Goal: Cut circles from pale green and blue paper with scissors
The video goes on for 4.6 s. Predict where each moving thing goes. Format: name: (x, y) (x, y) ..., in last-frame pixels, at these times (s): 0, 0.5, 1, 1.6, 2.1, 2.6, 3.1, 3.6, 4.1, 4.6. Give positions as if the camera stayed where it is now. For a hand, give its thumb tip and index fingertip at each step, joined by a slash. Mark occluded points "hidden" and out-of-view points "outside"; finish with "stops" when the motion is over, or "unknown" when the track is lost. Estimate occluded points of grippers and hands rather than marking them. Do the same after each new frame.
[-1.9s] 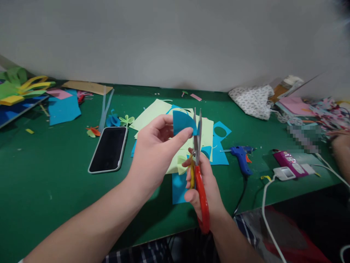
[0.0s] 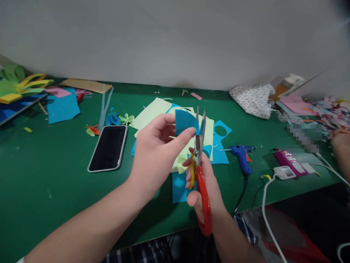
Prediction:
left hand: (195, 130)/(189, 132) (195, 131)/(189, 127) (194, 131)/(186, 120) (193, 128)/(188, 117) (194, 131)/(187, 118) (195, 132)/(187, 120) (195, 132)/(187, 120) (194, 130)/(187, 118) (192, 128)/(187, 115) (191, 128)/(185, 114)

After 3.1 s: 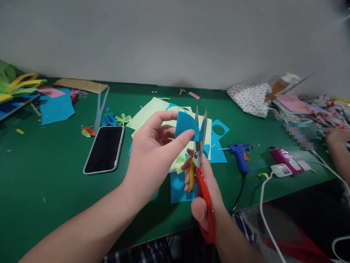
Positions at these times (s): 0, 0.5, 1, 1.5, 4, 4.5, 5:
folded blue paper circle: (187, 126) (186, 125) (186, 125) (186, 125) (189, 134) stops
left hand: (193, 132)/(185, 119) (192, 130)/(185, 118) (190, 128)/(185, 115) (189, 128)/(183, 114) (193, 131)/(191, 136) stops
right hand: (167, 219)/(185, 153) (168, 208)/(187, 151) (175, 206)/(187, 154) (173, 199)/(188, 154) (166, 218)/(189, 151) (166, 226)/(185, 152) (166, 217)/(186, 155)

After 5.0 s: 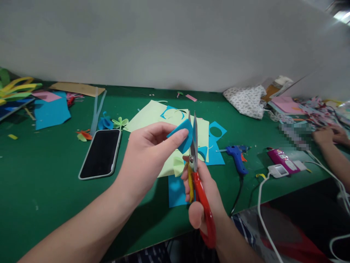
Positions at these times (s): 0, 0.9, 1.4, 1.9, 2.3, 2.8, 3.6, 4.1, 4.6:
left hand: (187, 131)/(186, 138) (183, 129)/(184, 133) (184, 132)/(186, 137) (183, 131)/(185, 136) (183, 130)/(184, 136) (184, 129)/(186, 134) (183, 127)/(183, 134) (183, 126)/(184, 128) (182, 124)/(180, 128)
right hand: (161, 221)/(182, 157) (166, 205)/(182, 155) (158, 226)/(182, 154) unknown

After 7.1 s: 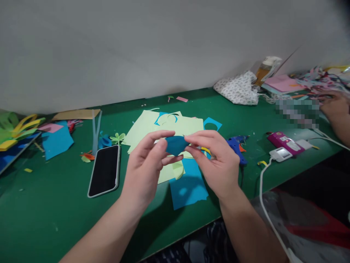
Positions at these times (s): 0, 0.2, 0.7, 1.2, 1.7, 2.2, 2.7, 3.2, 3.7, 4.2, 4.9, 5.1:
scissors with red and yellow handles: (205, 152) (205, 152) (205, 152) (205, 152) (205, 152) (205, 152) (205, 152) (205, 152) (205, 152) (202, 153) (165, 172) (162, 173)
folded blue paper circle: (176, 145) (176, 146) (175, 147) (177, 139) (175, 137) (179, 141) (176, 145) (182, 142) (171, 140) (152, 133) (138, 131) (138, 133)
left hand: (167, 136)/(173, 134) (170, 140)/(170, 133) (173, 142)/(159, 129) (177, 141)/(177, 134) (171, 140)/(164, 129) (179, 146)/(175, 144) (179, 143)/(172, 143) (185, 146)/(179, 147) (178, 142)/(173, 147) (159, 134)/(158, 137) (145, 134)/(134, 111) (147, 135)/(136, 115)
right hand: (189, 146)/(182, 141) (194, 145)/(186, 148) (185, 151)/(182, 149) (194, 145)/(198, 140) (190, 144)/(199, 133) (194, 139)/(194, 129) (188, 154)/(175, 149) (185, 146)/(190, 132) (199, 139)/(200, 131) (207, 158)/(201, 144) (151, 241)/(166, 152) (155, 232)/(166, 151)

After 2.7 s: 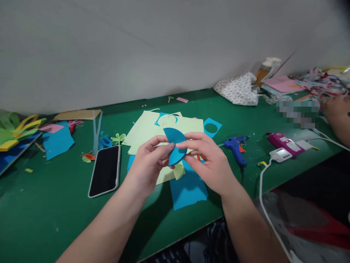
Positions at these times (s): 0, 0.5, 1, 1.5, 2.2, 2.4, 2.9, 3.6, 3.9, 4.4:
scissors with red and yellow handles: (202, 156) (202, 156) (202, 156) (203, 153) (166, 172) (163, 173) (162, 173) stops
folded blue paper circle: (177, 145) (182, 142) (171, 141) (153, 133) (139, 132) stops
left hand: (179, 144)/(172, 144) (185, 146)/(179, 147) (178, 143)/(174, 147) (160, 134)/(159, 137) (146, 134)/(135, 112) (148, 135)/(137, 115) (151, 139)/(138, 117) (150, 137)/(138, 117) (150, 137)/(136, 117) (149, 136)/(135, 117)
right hand: (188, 155)/(176, 149) (185, 146)/(190, 133) (200, 139)/(200, 131) (207, 159)/(201, 145) (152, 241)/(166, 152) (155, 232)/(167, 152) (161, 225)/(166, 153) (154, 224)/(168, 153) (160, 220)/(167, 154) (157, 224)/(166, 153)

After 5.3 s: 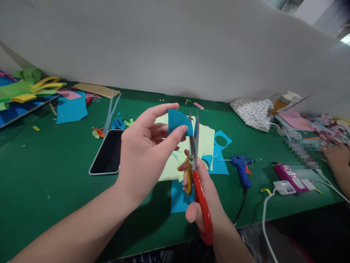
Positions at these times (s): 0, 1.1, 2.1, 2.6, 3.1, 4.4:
folded blue paper circle: (179, 123) (179, 124) (180, 123) (180, 123) (180, 122) (186, 128)
left hand: (186, 130)/(181, 107) (187, 130)/(181, 117) (187, 128)/(179, 117) (186, 128)/(180, 112) (187, 127)/(179, 111) (190, 130)/(188, 133)
right hand: (176, 225)/(186, 152) (187, 212)/(186, 152) (190, 208)/(186, 156) (186, 203)/(183, 160) (185, 205)/(181, 161) (207, 227)/(188, 153)

